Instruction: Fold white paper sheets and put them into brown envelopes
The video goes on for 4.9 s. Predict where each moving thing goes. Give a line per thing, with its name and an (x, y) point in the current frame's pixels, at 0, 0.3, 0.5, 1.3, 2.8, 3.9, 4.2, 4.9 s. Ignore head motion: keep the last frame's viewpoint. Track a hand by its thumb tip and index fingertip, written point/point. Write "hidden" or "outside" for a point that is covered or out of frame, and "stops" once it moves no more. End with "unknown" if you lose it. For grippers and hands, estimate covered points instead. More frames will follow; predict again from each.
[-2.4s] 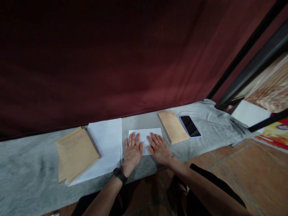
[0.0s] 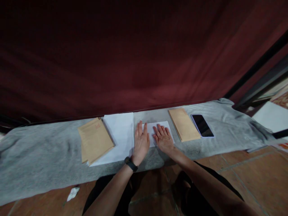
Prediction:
left hand: (148, 135)/(148, 125) (160, 140)/(157, 130) (158, 141)/(159, 130) (151, 144)/(157, 137) unknown
right hand: (155, 136)/(155, 128) (159, 137)/(156, 128) (159, 137)/(157, 127) (159, 132)/(157, 126) (156, 134)/(155, 127) (156, 136)/(155, 128) (157, 136)/(157, 128) (166, 131)/(168, 124)

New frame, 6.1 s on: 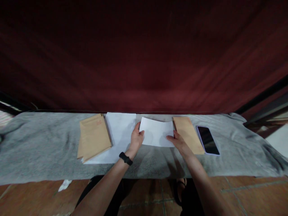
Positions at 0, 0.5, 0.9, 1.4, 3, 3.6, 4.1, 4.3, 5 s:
folded white paper sheet: (157, 133) (158, 135) (158, 137) stops
left hand: (144, 131)/(142, 122) (143, 135)/(141, 123) (143, 137)/(142, 123) (159, 143)/(156, 133) (142, 136)/(139, 125) (157, 139)/(157, 131) stops
right hand: (168, 135)/(168, 133) (165, 137)/(165, 128) (157, 139)/(158, 131) (159, 140)/(158, 132) (158, 140)/(159, 131) (159, 139)/(157, 132) (160, 135)/(162, 128) (158, 135)/(158, 128) (159, 137)/(162, 129)

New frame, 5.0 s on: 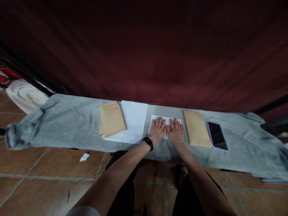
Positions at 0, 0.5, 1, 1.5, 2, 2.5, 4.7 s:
left hand: (165, 128)/(165, 121) (164, 127)/(163, 119) (166, 127)/(168, 120) (161, 125)/(158, 117) (158, 124)/(155, 117) (155, 120)/(151, 114) unknown
right hand: (168, 127)/(172, 120) (170, 128)/(176, 121) (169, 129)/(169, 122) (169, 129)/(173, 121) (173, 131)/(177, 123) (158, 139)/(162, 127) (172, 127)/(171, 119)

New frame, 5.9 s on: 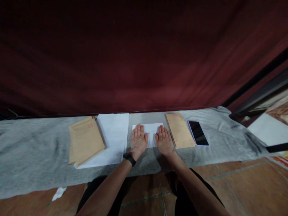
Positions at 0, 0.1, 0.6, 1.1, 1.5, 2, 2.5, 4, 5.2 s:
left hand: (147, 135)/(143, 126) (147, 135)/(143, 127) (146, 135)/(144, 127) (143, 134)/(139, 126) (149, 140)/(146, 131) (147, 141)/(147, 132) (150, 137)/(150, 129) (158, 154)/(157, 145) (147, 137)/(144, 128)
right hand: (156, 135)/(158, 127) (155, 134)/(157, 126) (149, 134)/(150, 126) (154, 134)/(157, 126) (154, 134)/(158, 125) (149, 141)/(148, 132) (154, 138)/(154, 130) (149, 137)/(146, 131) (153, 132)/(156, 124)

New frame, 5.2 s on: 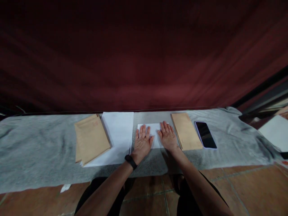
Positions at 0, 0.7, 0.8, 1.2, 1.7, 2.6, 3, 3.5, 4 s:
folded white paper sheet: (154, 136) (155, 136) (155, 136) (155, 136) (155, 135) (154, 135) (154, 135) (155, 135) (155, 124)
left hand: (152, 137)/(149, 128) (154, 141)/(154, 131) (156, 142)/(154, 132) (156, 144)/(155, 133) (152, 138)/(149, 129) (149, 133)/(146, 124) (155, 139)/(152, 129) (155, 138)/(152, 129) (143, 124)/(143, 120)
right hand: (159, 132)/(162, 124) (157, 139)/(157, 130) (157, 139)/(158, 130) (158, 139)/(159, 129) (162, 137)/(163, 129) (159, 135)/(162, 126) (165, 134)/(168, 126) (166, 130)/(165, 131) (165, 140)/(158, 135)

